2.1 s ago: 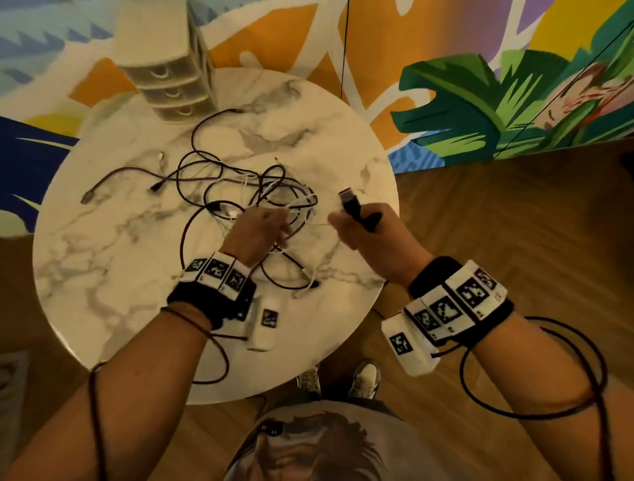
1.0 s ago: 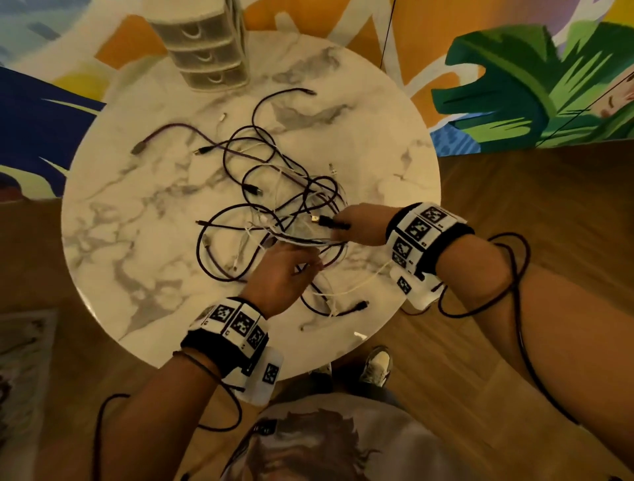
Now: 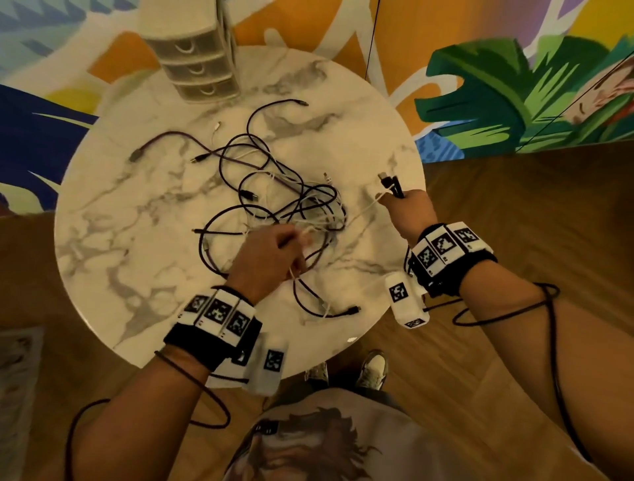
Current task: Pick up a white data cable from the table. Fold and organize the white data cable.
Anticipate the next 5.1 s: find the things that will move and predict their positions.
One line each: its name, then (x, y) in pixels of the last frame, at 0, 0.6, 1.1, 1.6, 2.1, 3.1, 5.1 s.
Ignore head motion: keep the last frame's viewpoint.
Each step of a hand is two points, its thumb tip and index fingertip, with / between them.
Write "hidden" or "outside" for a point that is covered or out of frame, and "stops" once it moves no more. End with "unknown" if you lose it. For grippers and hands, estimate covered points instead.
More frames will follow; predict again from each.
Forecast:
bundle of black and white data cables: (393, 186) (423, 236) (370, 189) (412, 180) (408, 154) (542, 195) (563, 128)
white data cable: (332, 220) (312, 264) (350, 220) (341, 221) (340, 201) (466, 183) hidden
tangled pile of cables: (267, 196) (284, 192) (273, 200) (258, 191) stops
left hand: (304, 232)/(311, 245) (250, 172)/(264, 177) (351, 230)/(350, 239) (273, 247)/(265, 234) (286, 233)/(278, 245) (484, 184)/(490, 182) outside/(594, 205)
right hand: (379, 194)/(392, 211) (423, 248)/(432, 273) (349, 200)/(362, 225) (373, 198)/(412, 215) (367, 161)/(400, 204) (485, 205)/(463, 219) (494, 203)/(483, 229)

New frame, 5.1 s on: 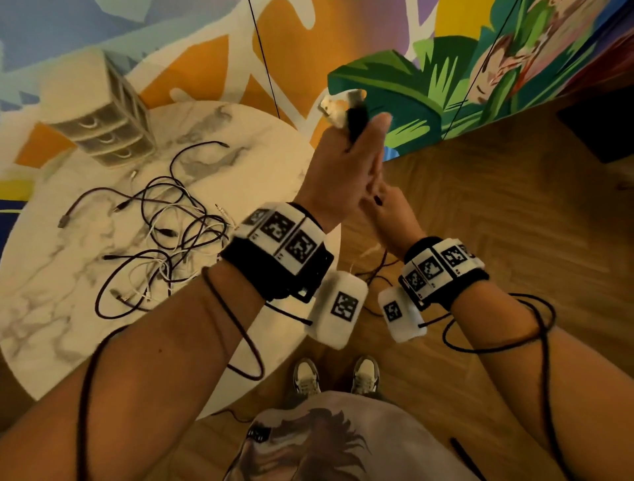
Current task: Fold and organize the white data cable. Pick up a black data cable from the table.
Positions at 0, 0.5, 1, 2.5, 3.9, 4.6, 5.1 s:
bundle of black and white data cables: (355, 121) hidden hidden (326, 235) (229, 296) (243, 267) (225, 263)
black data cable: (101, 296) (101, 296) (101, 296) (101, 296) (172, 331) (179, 307) (181, 295)

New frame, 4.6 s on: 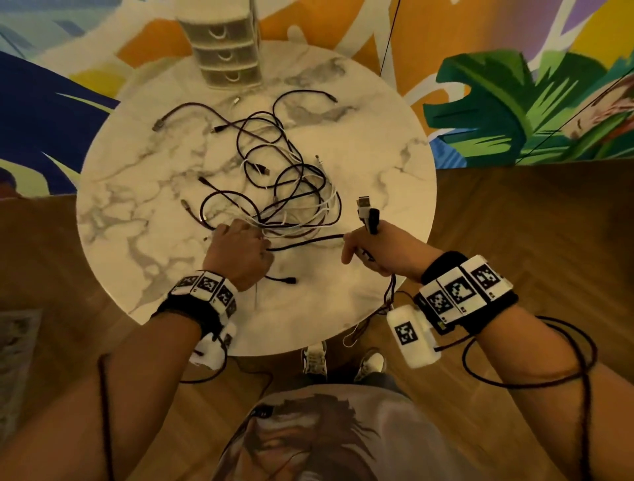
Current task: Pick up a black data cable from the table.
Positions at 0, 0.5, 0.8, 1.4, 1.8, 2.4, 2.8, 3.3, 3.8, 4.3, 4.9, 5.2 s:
bundle of black and white data cables: (371, 222) (356, 212) (380, 201) (458, 202) (333, 234) (398, 183) (410, 197) (388, 154) (396, 165) (417, 165) (515, 181) (611, 192)
black data cable: (307, 241) (326, 231) (329, 240) (362, 207) (357, 233) (319, 219) (355, 178) (319, 198) (330, 220) (328, 222) (405, 246) (500, 246)
tangled pile of cables: (277, 178) (277, 178) (277, 178) (272, 175) (279, 169) (270, 178) (271, 168) (272, 163) (272, 176) stops
left hand: (270, 252)/(269, 243) (335, 226)/(335, 230) (322, 255)/(323, 257) (267, 242)/(266, 239) (307, 239)/(309, 238) (263, 253)/(266, 254) (273, 237)/(271, 236) (270, 227)/(268, 226) (305, 254)/(298, 238) (299, 255)/(296, 250) (411, 263)/(389, 253) (520, 229)/(521, 245)
right hand: (347, 234)/(345, 261) (327, 211)/(315, 222) (350, 185)/(326, 223) (553, 101)/(525, 155) (307, 230)/(308, 258) (365, 186)/(361, 206) (383, 176)/(351, 198) (351, 151)/(328, 185) (367, 157)/(343, 199) (384, 163)/(354, 198) (481, 174)/(450, 208) (584, 173)/(525, 208)

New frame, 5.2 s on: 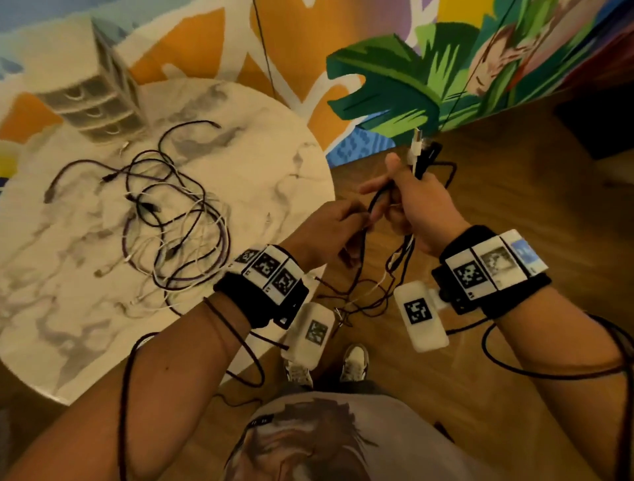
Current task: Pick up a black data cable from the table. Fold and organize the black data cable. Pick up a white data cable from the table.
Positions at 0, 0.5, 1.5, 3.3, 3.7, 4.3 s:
bundle of black and white data cables: (421, 164) (481, 178) hidden (367, 277) (352, 299) (332, 253)
black data cable: (365, 233) (437, 231) hidden hidden hidden hidden
white data cable: (220, 238) (220, 238) (220, 238) (220, 238) (220, 238) (246, 263)
left hand: (366, 215)/(368, 230) (428, 249)/(426, 211) unknown
right hand: (394, 153)/(364, 195) (449, 163)/(420, 201) unknown

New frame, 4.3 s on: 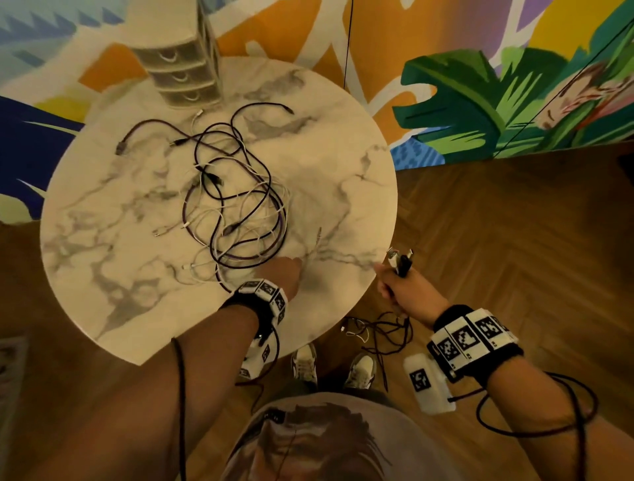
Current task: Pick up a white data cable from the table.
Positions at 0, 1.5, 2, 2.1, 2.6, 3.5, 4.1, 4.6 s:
bundle of black and white data cables: (401, 265) (373, 251) (393, 258) (400, 259) (383, 232) (400, 206) (398, 227) (416, 237)
white data cable: (297, 253) (338, 242) (340, 268) (329, 266) (346, 267) (340, 156) (337, 172) (384, 181)
left hand: (299, 271)/(297, 267) (363, 233)/(374, 227) (310, 291)/(303, 295) (283, 278)/(276, 286) (344, 217)/(329, 223) (346, 210)/(344, 213) (351, 235)/(340, 254) (262, 233)/(265, 246)
right hand: (375, 258)/(383, 294) (345, 255)/(351, 268) (423, 211)/(418, 241) (447, 212)/(440, 238) (357, 206)/(345, 251) (374, 185)/(342, 201) (363, 215)/(339, 228) (443, 174)/(416, 177)

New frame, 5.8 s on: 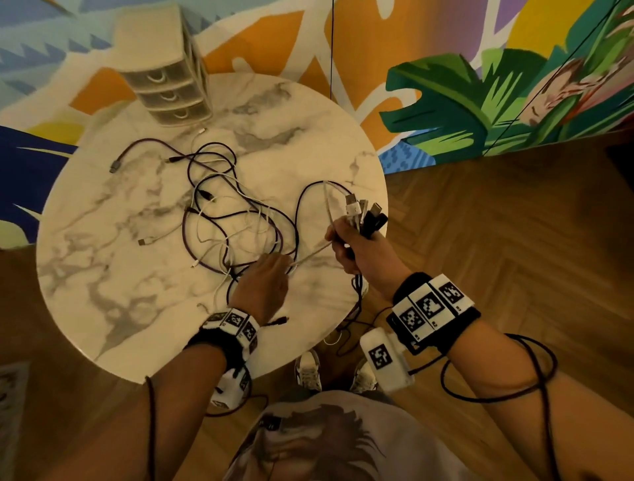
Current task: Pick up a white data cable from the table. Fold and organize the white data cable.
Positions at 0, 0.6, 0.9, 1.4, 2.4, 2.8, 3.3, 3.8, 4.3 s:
bundle of black and white data cables: (367, 222) (441, 211) (481, 223) (506, 233) (574, 244) (566, 202) (538, 237) hidden hidden
white data cable: (319, 250) (387, 203) (418, 204) (443, 216) (479, 346) hidden hidden hidden hidden
left hand: (285, 279)/(289, 264) (271, 265)/(267, 256) (350, 259)/(353, 249) (366, 266)/(349, 262) (545, 287)/(539, 251) (588, 213)/(564, 234) outside/(587, 203) unknown
right hand: (339, 221)/(330, 240) (416, 203)/(407, 220) (452, 213)/(440, 231) (481, 224)/(467, 241) (554, 218)/(554, 235) (492, 260)/(497, 265) (471, 271)/(478, 285) unknown

